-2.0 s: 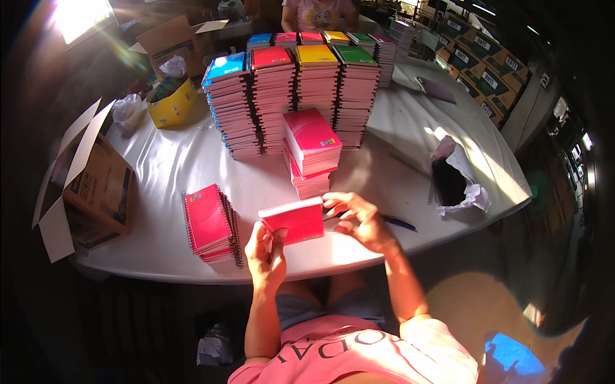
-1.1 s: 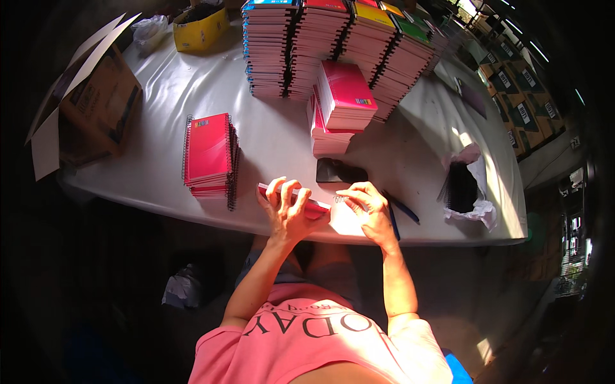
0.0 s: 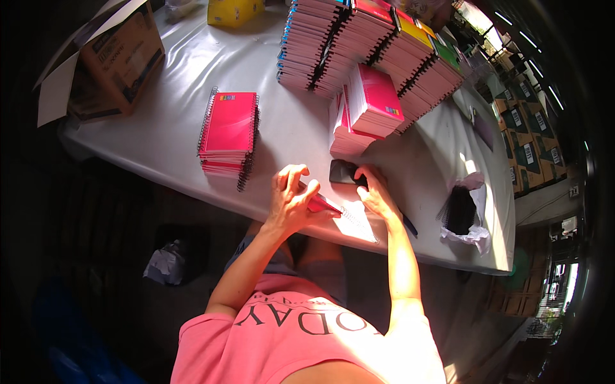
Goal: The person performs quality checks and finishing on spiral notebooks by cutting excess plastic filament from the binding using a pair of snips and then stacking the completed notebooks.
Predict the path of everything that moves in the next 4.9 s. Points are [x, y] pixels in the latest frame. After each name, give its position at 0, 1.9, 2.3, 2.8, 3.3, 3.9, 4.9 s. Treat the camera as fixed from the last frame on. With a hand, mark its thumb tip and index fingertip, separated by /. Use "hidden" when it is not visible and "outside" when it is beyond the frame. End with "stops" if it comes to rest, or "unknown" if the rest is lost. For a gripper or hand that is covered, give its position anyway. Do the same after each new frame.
pink notebook: [315, 200] [313, 202] [317, 199] [322, 179] [329, 169] [313, 162] [229, 121]
blue-handled snips: [406, 222] [406, 222] [406, 222] [360, 220] [329, 223] [394, 214] [394, 214]
black rubber pad: [350, 174] [313, 182] [371, 170] stops
black spiral coil: [352, 219] [331, 212] [322, 189] [327, 177] [340, 167] [308, 140] [207, 116]
left hand: [335, 215]/[316, 188] [324, 209]/[295, 172] [306, 188]/[292, 174] [312, 188]/[304, 182] [318, 196]/[311, 189] [263, 168]/[258, 154] [249, 156]/[218, 133]
right hand: [361, 189]/[358, 174] [337, 196]/[314, 180] [387, 193]/[392, 176] [356, 225]/[365, 204] [338, 220]/[323, 210] [341, 178]/[348, 150] [389, 105]/[401, 110]

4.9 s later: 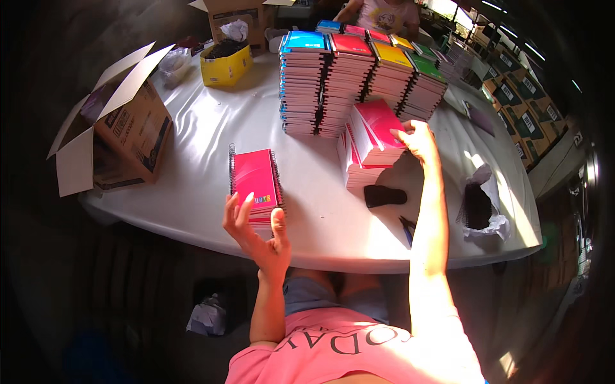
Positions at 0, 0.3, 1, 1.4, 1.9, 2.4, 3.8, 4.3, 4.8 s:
pink notebook: [381, 125] [376, 138] [332, 229] [337, 228] [339, 226] [340, 228] [347, 233] [346, 234] [339, 229]
black rubber pad: [384, 197] [384, 197] [384, 197] [384, 197] [384, 197] [384, 197] [388, 201] [389, 231] [376, 236]
black spiral coil: hidden hidden hidden hidden hidden [390, 233] [391, 246] [379, 245] [372, 241]
bunch of black spiral coils: hidden hidden [472, 194] [452, 202] [443, 195] stops
left hand: [281, 210]/[250, 194] [341, 200]/[312, 169] [355, 242]/[345, 225] [363, 236]/[351, 222] [363, 234]/[349, 220] [367, 236]/[350, 224] [364, 240]/[346, 224] [362, 242]/[347, 224] [357, 237]/[327, 209]
right hand: [390, 132]/[402, 132] [388, 154]/[401, 148] [465, 201]/[474, 195] [463, 188]/[469, 178] [482, 201]/[485, 182] [381, 235]/[380, 224] [393, 217]/[387, 201] [390, 241]/[382, 230] [372, 233]/[361, 221]

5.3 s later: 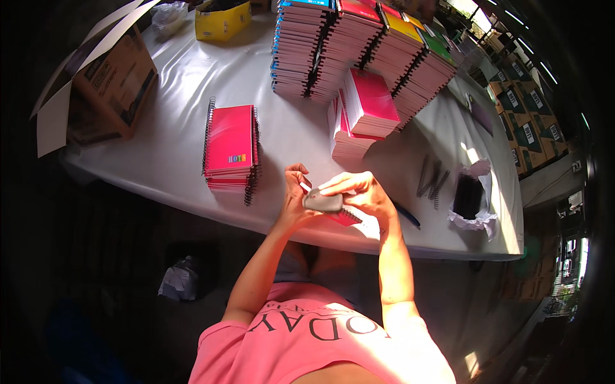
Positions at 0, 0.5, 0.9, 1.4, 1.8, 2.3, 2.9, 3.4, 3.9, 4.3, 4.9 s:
pink notebook: [334, 210] [328, 203] [332, 190] [334, 181] [317, 173] [281, 136] [232, 138] stops
pink notebook: [374, 95] [374, 95] [374, 95] [374, 95] [374, 95] [374, 95] [374, 95] [378, 94] [338, 201] [335, 204] [327, 198]
blue-handled snips: [406, 213] [406, 213] [391, 216] [336, 226] [383, 216] [405, 215] stops
black rubber pad: [324, 201] [356, 170] stops
black spiral coil: [346, 212] [330, 194] [339, 184] [345, 176] [322, 161] [261, 118] [203, 141] [207, 132] stops
left hand: [335, 210]/[304, 179] [318, 193]/[302, 178] [324, 194]/[291, 162] [323, 196]/[294, 167] [308, 180]/[280, 160] [239, 172]/[221, 154] [215, 163]/[204, 147] [237, 163]/[215, 149] [356, 217]/[358, 191] [367, 217]/[346, 198] [353, 213]/[344, 195]
right hand: [345, 200]/[330, 186] [381, 197]/[390, 174] [382, 224]/[387, 204] [342, 225]/[328, 214] [379, 219]/[387, 204] [315, 126]/[321, 102] [231, 130]/[217, 131] [379, 101]/[398, 99] [353, 216]/[354, 198] [421, 159]/[432, 148] [377, 211]/[375, 190]

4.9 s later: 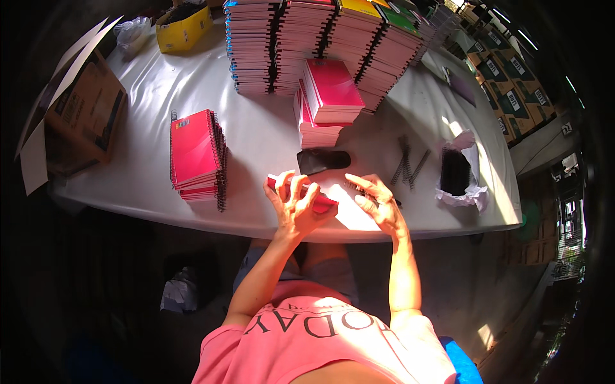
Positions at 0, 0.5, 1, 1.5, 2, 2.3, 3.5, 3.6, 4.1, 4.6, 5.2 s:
pink notebook: [303, 193] [303, 193] [307, 193] [307, 204] [302, 207] [300, 203] [302, 202] [305, 199] [309, 183] stops
blue-handled snips: [394, 203] [394, 203] [394, 203] [394, 203] [394, 203] [394, 203] [394, 203] [374, 203] [336, 211] [320, 230] [373, 208]
black rubber pad: [323, 160] [323, 160] [323, 160] [322, 161] [358, 219] [317, 205] [344, 163] stops
black spiral coil: [365, 193] [355, 201] [354, 216] [357, 227] [351, 220] [350, 221] [308, 196] [316, 189] [319, 176] [320, 177] [312, 175]
left hand: [332, 205]/[319, 188] [333, 203]/[315, 191] [337, 206]/[316, 185] [328, 215]/[306, 195] [310, 213]/[301, 199] [301, 205]/[295, 196] [289, 193]/[270, 179] [289, 192]/[268, 169] [303, 192]/[248, 166] [302, 197]/[259, 170] [268, 190]/[248, 170]
right hand: [355, 200]/[350, 179] [346, 206]/[344, 194] [341, 210]/[344, 184] [339, 168]/[331, 156] [349, 219]/[347, 208] [340, 208]/[327, 197] [358, 197]/[367, 169] [365, 214]/[376, 188] [319, 229]/[320, 206] [324, 223]/[307, 214] [329, 195]/[341, 165]

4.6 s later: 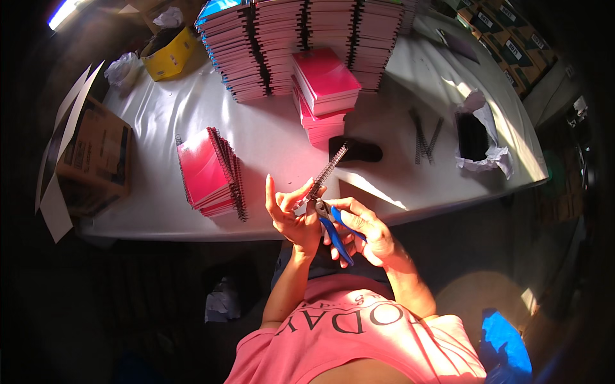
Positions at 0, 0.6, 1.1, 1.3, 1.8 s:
pink notebook: [321, 180] [319, 182] [203, 160] [204, 166] [186, 169]
pink notebook: [326, 72] [326, 72] [326, 72] [326, 72] [335, 63]
blue-handled snips: [334, 226] [388, 192] stops
black spiral coil: [329, 170] [319, 171] [181, 172] [183, 175] [164, 176]
left hand: [317, 193]/[268, 176] [279, 194]/[256, 179] [195, 189]/[176, 181] [200, 186]/[188, 177] [226, 193]/[187, 188]
right hand: [342, 216]/[325, 210] [343, 187]/[350, 153] [209, 135]/[215, 110] [222, 134]/[218, 101] [351, 71]/[365, 64]

